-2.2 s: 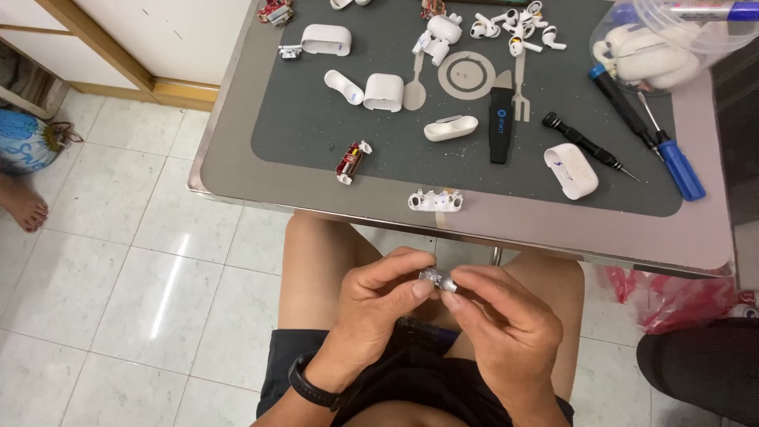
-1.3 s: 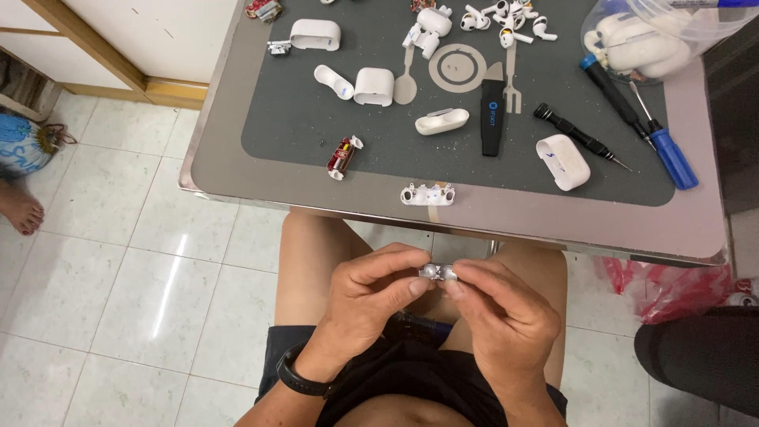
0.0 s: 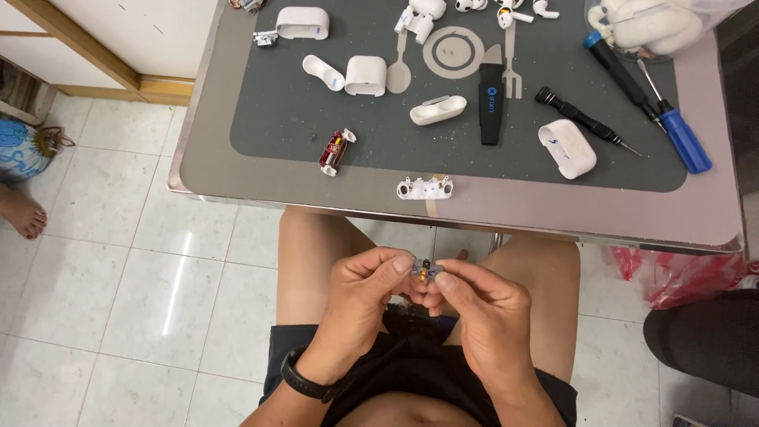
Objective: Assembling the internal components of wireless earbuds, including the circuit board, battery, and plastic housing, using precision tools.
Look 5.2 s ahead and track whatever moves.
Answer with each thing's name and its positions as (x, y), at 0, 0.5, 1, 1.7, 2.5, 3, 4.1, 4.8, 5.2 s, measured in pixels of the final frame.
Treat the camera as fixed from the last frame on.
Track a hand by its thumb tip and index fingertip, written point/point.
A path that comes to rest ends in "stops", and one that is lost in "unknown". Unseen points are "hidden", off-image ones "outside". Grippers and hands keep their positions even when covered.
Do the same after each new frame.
small grey battery module: (425, 269) (427, 272) (429, 280) (428, 185) (434, 184) (438, 184) (379, 165) (438, 170) (439, 170)
white plastic inner housing: (425, 189) (425, 189) (425, 189) (425, 189) (430, 191) (435, 190) (436, 170) stops
left hand: (409, 258)/(419, 270) (411, 261)/(420, 270) (425, 289)/(429, 269) (421, 188)/(424, 175) (425, 186)/(426, 178) (432, 189)/(429, 181) (370, 183)/(380, 134) (442, 184)/(434, 162) (441, 188)/(434, 159)
right hand: (441, 280)/(437, 263) (444, 278)/(434, 268) (448, 276)/(436, 270) (446, 194)/(452, 158) (448, 195)/(448, 185) (445, 197)/(447, 181) (451, 177)/(464, 171) (450, 180)/(461, 177) (450, 181)/(459, 180)

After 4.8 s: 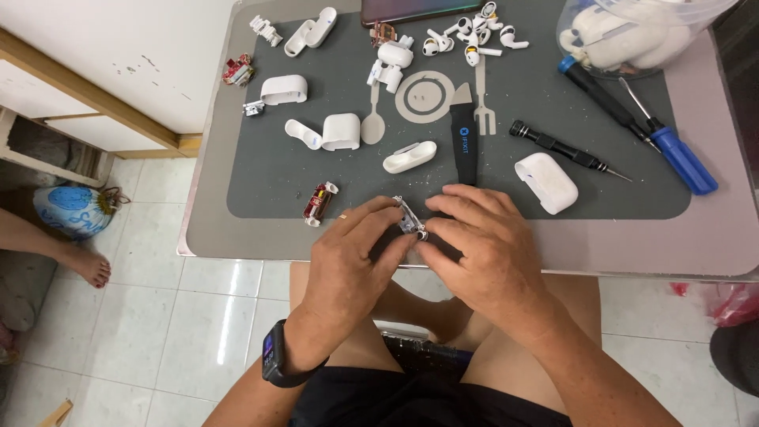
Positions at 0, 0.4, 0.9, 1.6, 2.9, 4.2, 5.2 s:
red circuit board assembly: (320, 203) (320, 203) (320, 203) (320, 203) (320, 203) (324, 200) (406, 226)
left hand: (412, 235)/(400, 215) (411, 239)/(403, 210) (408, 234)/(399, 204) (395, 228)/(404, 206) (391, 225)/(399, 212) (314, 217)/(298, 204) (387, 239)/(391, 223)
right hand: (421, 230)/(429, 227) (421, 230)/(429, 229) (422, 230)/(428, 229) (413, 240)/(419, 235) (421, 223)/(415, 211) (415, 239)/(401, 203) (431, 235)/(412, 198)

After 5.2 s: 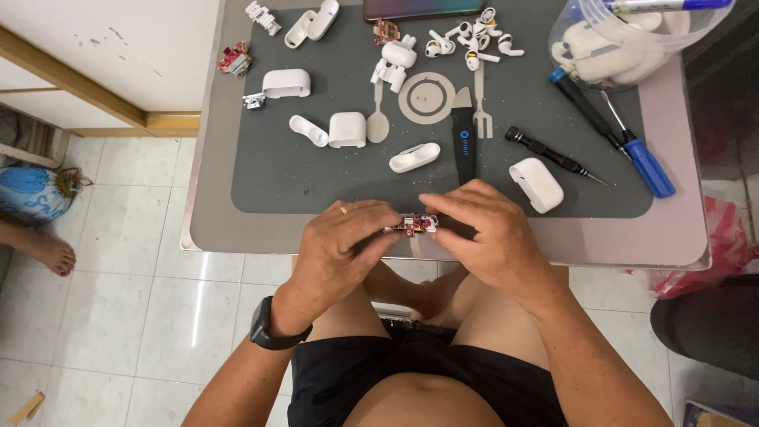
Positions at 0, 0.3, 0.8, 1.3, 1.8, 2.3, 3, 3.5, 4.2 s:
red circuit board assembly: (413, 223) (414, 219) (416, 211) (415, 202) (405, 206) (411, 217) (418, 216) (424, 219) (425, 221)
left hand: (398, 236)/(404, 222) (401, 228)/(407, 210) (400, 224)/(407, 211) (400, 211)/(400, 203) (389, 212)/(386, 211) (395, 212)/(395, 216) (401, 230)/(404, 211) (409, 231)/(413, 213) (409, 235)/(407, 217)
right hand: (435, 231)/(420, 198) (433, 228)/(422, 185) (437, 224)/(428, 188) (434, 214)/(426, 181) (434, 222)/(429, 181) (436, 222)/(428, 183) (436, 224)/(429, 184) (441, 226)/(430, 187) (439, 227)/(431, 196)

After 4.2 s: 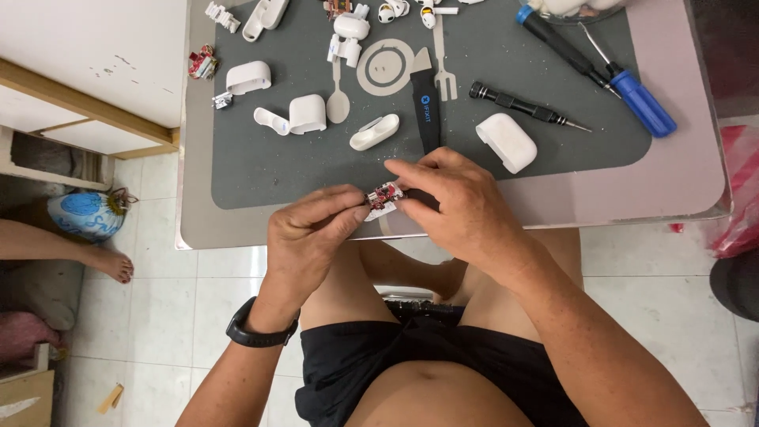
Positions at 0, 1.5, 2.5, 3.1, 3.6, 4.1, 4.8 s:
red circuit board assembly: (384, 196) (379, 200) (382, 207) (375, 215) (375, 228) (375, 216) (388, 225)
left hand: (366, 213)/(363, 194) (360, 211)/(366, 205) (372, 217)/(379, 206) (377, 228)/(378, 200) (363, 218)/(371, 208) (371, 229)/(352, 174) (394, 239)/(367, 186)
right hand: (404, 201)/(386, 169) (397, 193)/(389, 185) (396, 203)/(382, 185) (391, 204)/(378, 203) (377, 250)/(385, 198) (385, 235)/(387, 204) (415, 231)/(405, 192)

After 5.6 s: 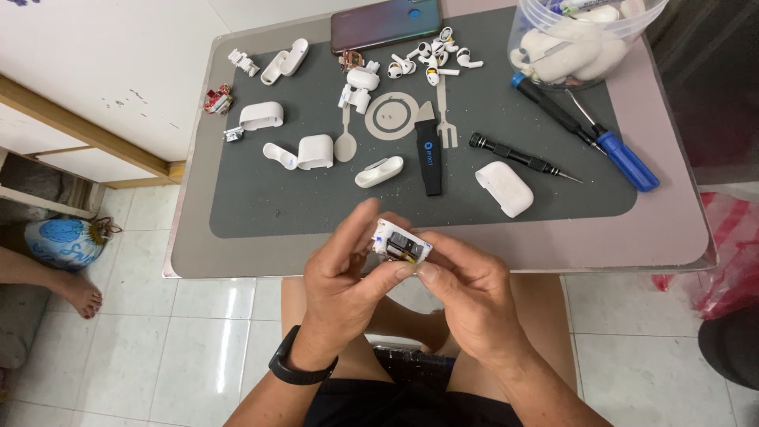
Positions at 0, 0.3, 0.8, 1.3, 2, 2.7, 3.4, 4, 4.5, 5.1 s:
white plastic inner housing: (402, 241) (404, 248) (408, 249) (397, 262) (407, 248) (398, 266) (403, 271) (389, 234) stops
red circuit board assembly: (398, 253) (401, 260) (401, 258) (388, 275) (419, 241) (407, 255) (406, 262) (379, 229) (392, 228) (386, 227)
black precision screwdriver: (518, 155) (518, 155) (518, 155) (518, 155) (518, 155) (518, 155) (518, 155) (518, 155) (518, 155) (529, 69)
left hand: (408, 271)/(371, 202) (414, 274)/(397, 231) (410, 271)/(404, 236) (408, 285)/(393, 238) (392, 221)/(394, 215) (386, 279)/(398, 242) (390, 281)/(392, 254) (375, 240)/(381, 212) (372, 240)/(380, 222) (359, 219)/(367, 209)
right hand: (423, 268)/(406, 236) (422, 274)/(407, 238) (421, 287)/(421, 248) (397, 286)/(395, 246) (421, 260)/(414, 227) (413, 265)/(395, 238) (422, 277)/(407, 241) (410, 245)/(378, 219) (543, 168)/(535, 144) (517, 90)/outside

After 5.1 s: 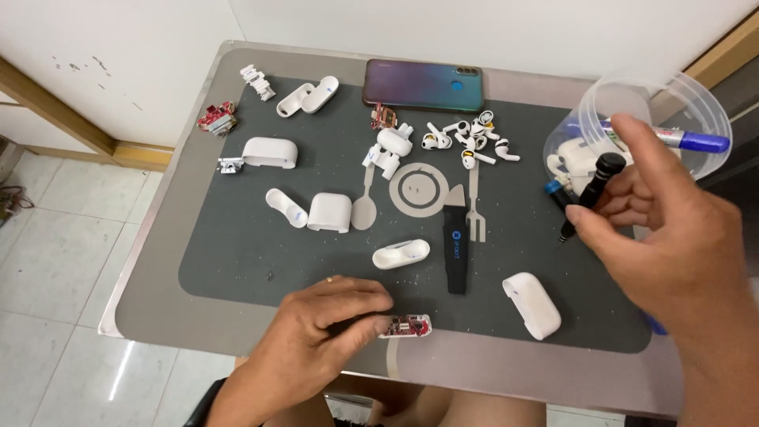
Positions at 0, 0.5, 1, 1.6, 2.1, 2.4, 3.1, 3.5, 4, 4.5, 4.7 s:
black precision screwdriver: (591, 197) (599, 220) (535, 152) (483, 166) (485, 161) (536, 166) (525, 342) (523, 344) (523, 350) stops
black iFixit pry tool: (457, 241) (469, 218) (484, 249) stops
left hand: (387, 323)/(395, 309) (506, 288)/(461, 261) (356, 291)/(342, 255) (359, 285)/(362, 267) (362, 292)/(363, 272) (404, 345)/(398, 298) (414, 344)/(407, 303) (404, 332)/(413, 326) (398, 337)/(403, 301) stops
right hand: (576, 216)/(616, 119) (583, 228)/(613, 170) (519, 139)/(557, 121) (469, 158)/(496, 142) (473, 156)/(498, 136) (528, 156)/(567, 133) (522, 341)/(575, 315) (518, 342)/(572, 317) (520, 348)/(575, 320) (520, 355)/(578, 320) (523, 356)/(577, 322)

